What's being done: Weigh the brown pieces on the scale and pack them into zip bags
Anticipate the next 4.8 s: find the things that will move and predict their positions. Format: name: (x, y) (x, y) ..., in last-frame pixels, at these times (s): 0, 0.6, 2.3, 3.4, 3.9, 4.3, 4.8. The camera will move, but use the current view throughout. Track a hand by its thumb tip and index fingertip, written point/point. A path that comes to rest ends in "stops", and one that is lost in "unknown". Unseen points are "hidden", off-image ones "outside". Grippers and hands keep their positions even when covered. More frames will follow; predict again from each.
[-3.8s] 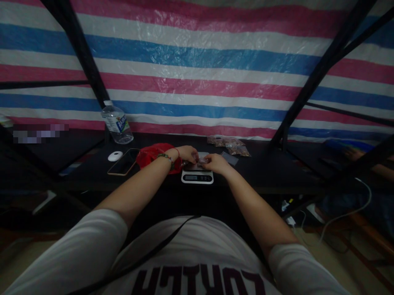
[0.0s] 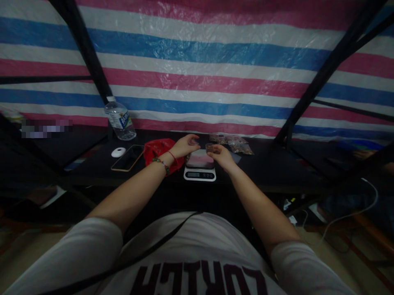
small clear zip bag: (211, 149) (191, 157) hidden (194, 161) (195, 160) (194, 160) (194, 165)
left hand: (200, 147)/(199, 138) (198, 166)/(194, 156) unknown
right hand: (208, 154)/(208, 148) (198, 162)/(195, 152) (203, 158)/(205, 147) (200, 155)/(201, 155) (202, 152)/(203, 154) (199, 154)/(200, 154) (196, 157)/(196, 158)

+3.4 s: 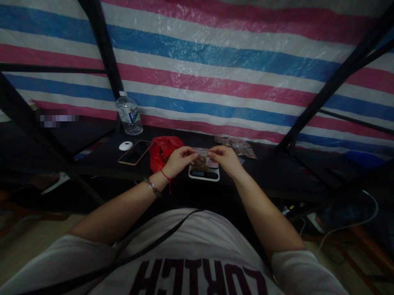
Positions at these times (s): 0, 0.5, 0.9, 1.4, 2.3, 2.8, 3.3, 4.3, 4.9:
small clear zip bag: (201, 160) (202, 159) (201, 159) (200, 163) (199, 163) (223, 136) (227, 145) stops
left hand: (199, 155)/(197, 155) (196, 151)/(194, 151) (197, 153)/(195, 153) (199, 156)/(198, 158) (193, 154)/(192, 157) (180, 147)/(182, 148) (163, 155)/(170, 149) (156, 152)/(155, 144) (159, 150)/(166, 143)
right hand: (207, 154)/(208, 154) (210, 152)/(210, 153) (207, 153)/(207, 153) (203, 156)/(203, 156) (205, 154)/(205, 156) (220, 142)/(222, 139) (227, 141)/(228, 142) (176, 152)/(169, 139) (178, 153)/(173, 148)

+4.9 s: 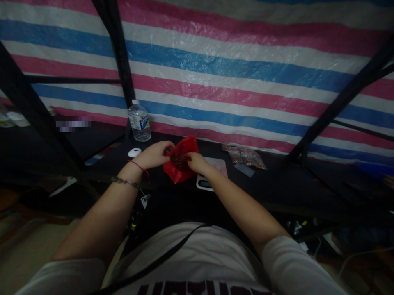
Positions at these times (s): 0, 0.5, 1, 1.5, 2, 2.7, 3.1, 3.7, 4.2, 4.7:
left hand: (169, 158)/(176, 151) (165, 152)/(161, 153) (165, 159)/(165, 161) (167, 164)/(170, 160) (168, 157)/(170, 152) (186, 171)/(182, 164) (183, 167)/(185, 166) (179, 174)/(177, 167) (177, 169)/(177, 167) (180, 157)/(185, 152)
right hand: (187, 162)/(181, 157) (176, 161)/(169, 160) (183, 162)/(178, 163) (177, 169)/(175, 166) (181, 160)/(175, 159) (209, 166)/(209, 157) (188, 174)/(188, 168) (185, 161)/(183, 160) (179, 169)/(179, 167) (181, 166)/(180, 161)

